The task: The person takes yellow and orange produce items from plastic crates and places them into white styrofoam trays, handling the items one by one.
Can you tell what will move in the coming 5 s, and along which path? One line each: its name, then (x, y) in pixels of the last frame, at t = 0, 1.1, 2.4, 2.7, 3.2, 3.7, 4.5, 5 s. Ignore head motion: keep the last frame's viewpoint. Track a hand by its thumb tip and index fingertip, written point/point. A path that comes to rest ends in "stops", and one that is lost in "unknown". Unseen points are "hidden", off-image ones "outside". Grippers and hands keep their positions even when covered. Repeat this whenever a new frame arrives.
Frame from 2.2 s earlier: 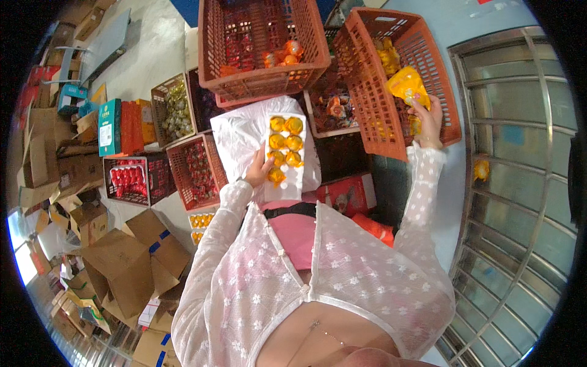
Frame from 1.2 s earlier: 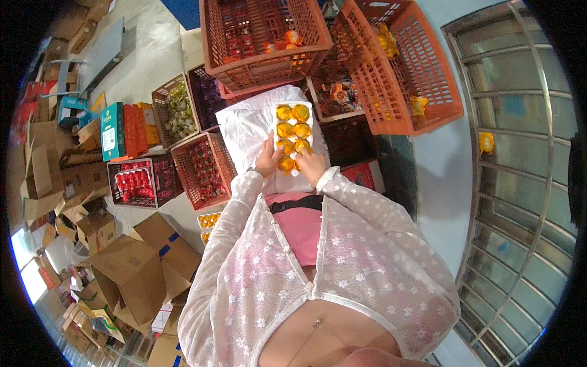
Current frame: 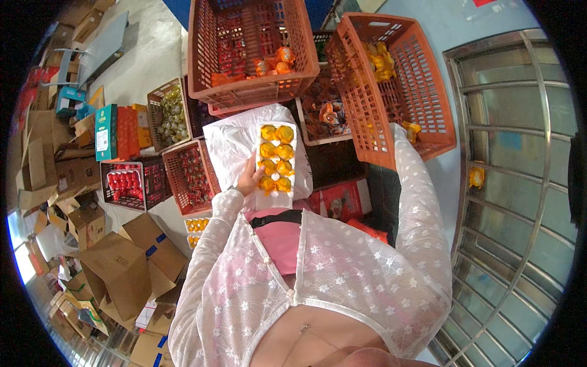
yellow wrapped produce item: (408, 131) (266, 200) stops
yellow wrapped produce item: hidden (408, 137) hidden hidden (406, 125) (410, 95) (286, 195) (286, 196)
left hand: (264, 167)/(257, 151) (268, 163)/(260, 147) (262, 167)/(255, 151) (260, 170)/(254, 154) (263, 171)/(255, 155) (265, 165)/(259, 148) (269, 162)/(260, 145) (279, 160)/(260, 144)
right hand: (390, 134)/(393, 131) (268, 205)/(267, 191) (396, 100)/(396, 101) (406, 145)/(411, 136) (395, 121)/(402, 127) (406, 108)/(401, 95) (286, 198)/(287, 193) (285, 201)/(287, 195)

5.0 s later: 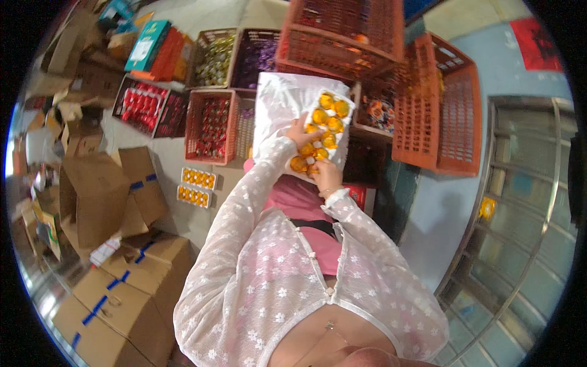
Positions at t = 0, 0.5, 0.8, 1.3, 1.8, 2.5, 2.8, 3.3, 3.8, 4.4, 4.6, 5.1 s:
white foam tray: (321, 134) (284, 152) (195, 183) (182, 202) (191, 193) (186, 191) stops
white foam tray: hidden hidden hidden hidden hidden hidden (346, 301) (346, 301) (347, 308) (313, 152) (310, 142) (302, 141)
yellow wrapped produce item: (321, 154) (296, 172) (215, 197) (193, 201) (202, 193) hidden hidden hidden hidden hidden hidden hidden
yellow wrapped produce item: (299, 164) (270, 183) (205, 217) (200, 212) (207, 202) hidden hidden hidden hidden hidden hidden hidden
yellow wrapped produce item: (314, 170) (298, 186) (236, 209) (209, 204) (215, 197) hidden hidden hidden hidden hidden hidden hidden
left hand: (321, 133)/(305, 113) (301, 144)/(290, 121) (210, 178)/(208, 168) (187, 207)/(186, 210) (198, 200)/(193, 203) (222, 197)/(224, 199) (210, 176)/(214, 178) (254, 189)/(258, 188) (242, 200)/(252, 194) (305, 146)/(292, 120) (294, 127)/(291, 108) (297, 121)/(293, 118)
right hand: (312, 174)/(316, 169) (349, 167)/(351, 160) (283, 173)/(283, 168) (251, 204)/(249, 202) (270, 206)/(268, 204) (277, 224)/(275, 218) (280, 257)/(284, 255) (321, 307)/(322, 309) (332, 308)/(336, 308) (284, 185)/(290, 169) (313, 172)/(324, 154) (443, 95)/(441, 92)

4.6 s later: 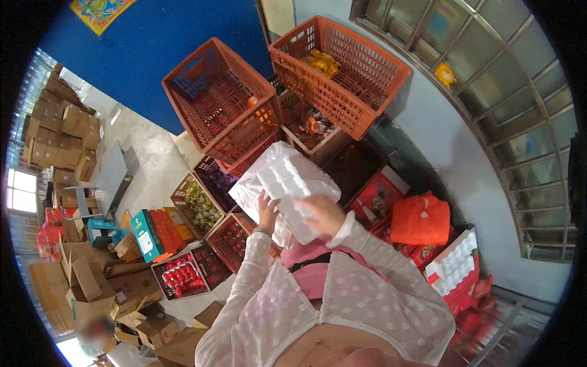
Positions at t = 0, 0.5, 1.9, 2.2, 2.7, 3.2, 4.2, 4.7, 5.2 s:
white foam tray: (292, 197) (295, 200) (303, 191) (305, 191) (304, 194) (300, 193) (301, 191) stops
yellow wrapped produce item: hidden (324, 63) (275, 162) (271, 168) stops
yellow wrapped produce item: hidden hidden hidden hidden hidden (314, 57) (313, 95) (283, 157) (284, 158)
left hand: (276, 200)/(264, 190) (278, 193)/(275, 193) (298, 183)/(269, 181) (301, 184)/(271, 179) (300, 187)/(270, 180) (298, 188)/(272, 185) (297, 183)/(268, 179) stops
right hand: (306, 213)/(297, 197) (328, 62)/(325, 62) (277, 158)/(275, 154) (275, 174)/(273, 163) (276, 172)/(274, 168) (317, 55)/(316, 54) (315, 77)/(313, 85) (286, 164)/(282, 152) (287, 158)/(286, 154)

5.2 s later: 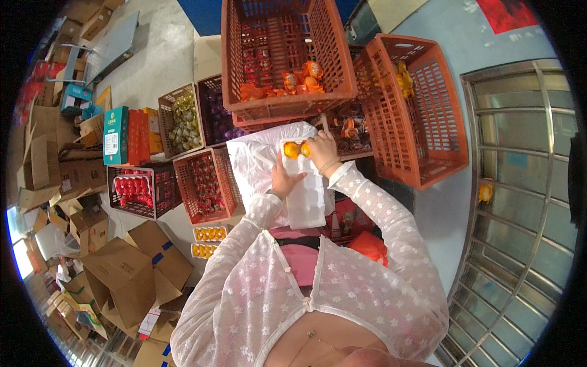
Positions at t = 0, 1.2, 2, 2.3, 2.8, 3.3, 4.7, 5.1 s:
yellow wrapped produce item: hidden (399, 82) (347, 148) (298, 167) (295, 167) stops
yellow wrapped produce item: hidden hidden hidden hidden hidden hidden (420, 119) (358, 164)
left hand: (304, 175)/(278, 150) (296, 185)/(273, 165) (302, 172)/(279, 147) (304, 178)/(286, 149) (300, 175)/(279, 150) (302, 179)/(280, 151) (295, 167)/(279, 152) (296, 165)/(281, 148)
right hand: (309, 149)/(310, 144) (402, 87)/(402, 79) (360, 154)/(364, 132) (304, 167)/(310, 154) (297, 172)/(299, 163) (299, 166)/(301, 164) (428, 119)/(423, 102) (368, 167)/(371, 147)

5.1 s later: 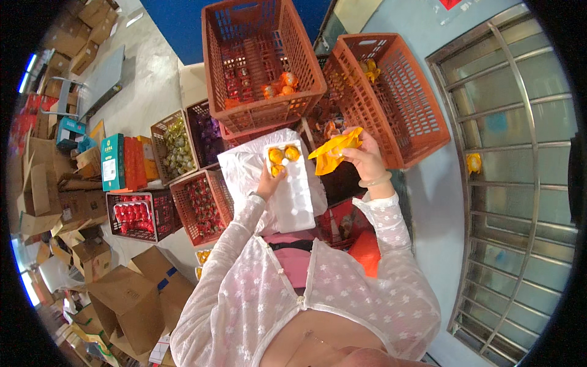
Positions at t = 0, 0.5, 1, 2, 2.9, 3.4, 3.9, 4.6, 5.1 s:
white foam tray: (290, 186) (299, 211) (299, 211) (299, 211) (291, 185) (284, 194) (285, 193) (292, 187) (292, 187)
yellow wrapped produce item: (336, 150) (335, 206) (327, 229) (348, 223) (392, 130) hidden hidden (388, 133) (388, 133)
yellow wrapped produce item: hidden hidden hidden hidden hidden hidden (360, 75) (301, 164) (296, 168)
left hand: (284, 171)/(269, 158) (292, 171)/(293, 158) (305, 203)/(312, 177) (322, 212)/(324, 179) (291, 191)/(274, 161) (292, 199)/(264, 172) (293, 199)/(266, 171) (296, 194)/(269, 165) (297, 195)/(270, 166)
right hand: (345, 151)/(345, 133) (330, 198)/(341, 195) (327, 226)/(335, 227) (352, 220)/(351, 222) (393, 135)/(395, 133) (364, 83)/(368, 80) (352, 76)/(355, 69) (302, 172)/(306, 158) (298, 172)/(293, 164)

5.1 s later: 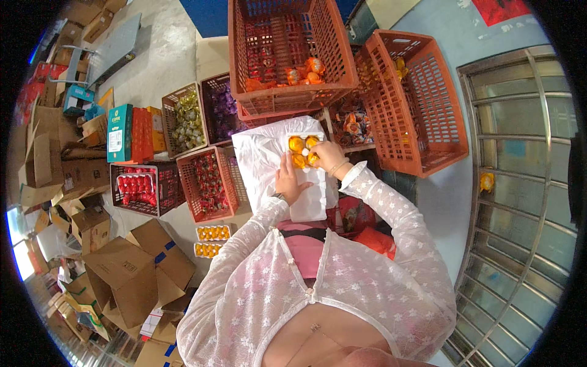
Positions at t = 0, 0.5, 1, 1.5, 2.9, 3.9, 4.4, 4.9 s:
white foam tray: (306, 177) (307, 178) (303, 178) (306, 178) (305, 173) (299, 183) (302, 176) (316, 191)
yellow wrapped produce item: hidden hidden hidden (403, 71) (295, 173) stops
yellow wrapped produce item: hidden hidden hidden hidden hidden hidden (428, 79) (330, 168)
left hand: (310, 185)/(287, 153) (309, 186)/(286, 154) (307, 188)/(284, 156) (310, 188)/(288, 154) (289, 177)/(283, 157) (295, 189)/(276, 168) (298, 181)/(280, 160) (334, 180)/(326, 158)
right hand: (314, 163)/(311, 154) (313, 163)/(313, 157) (387, 65)/(387, 66) (402, 70)/(403, 67) (293, 175)/(295, 172) (387, 88)/(390, 89) (435, 81)/(431, 74) (339, 179)/(344, 153)

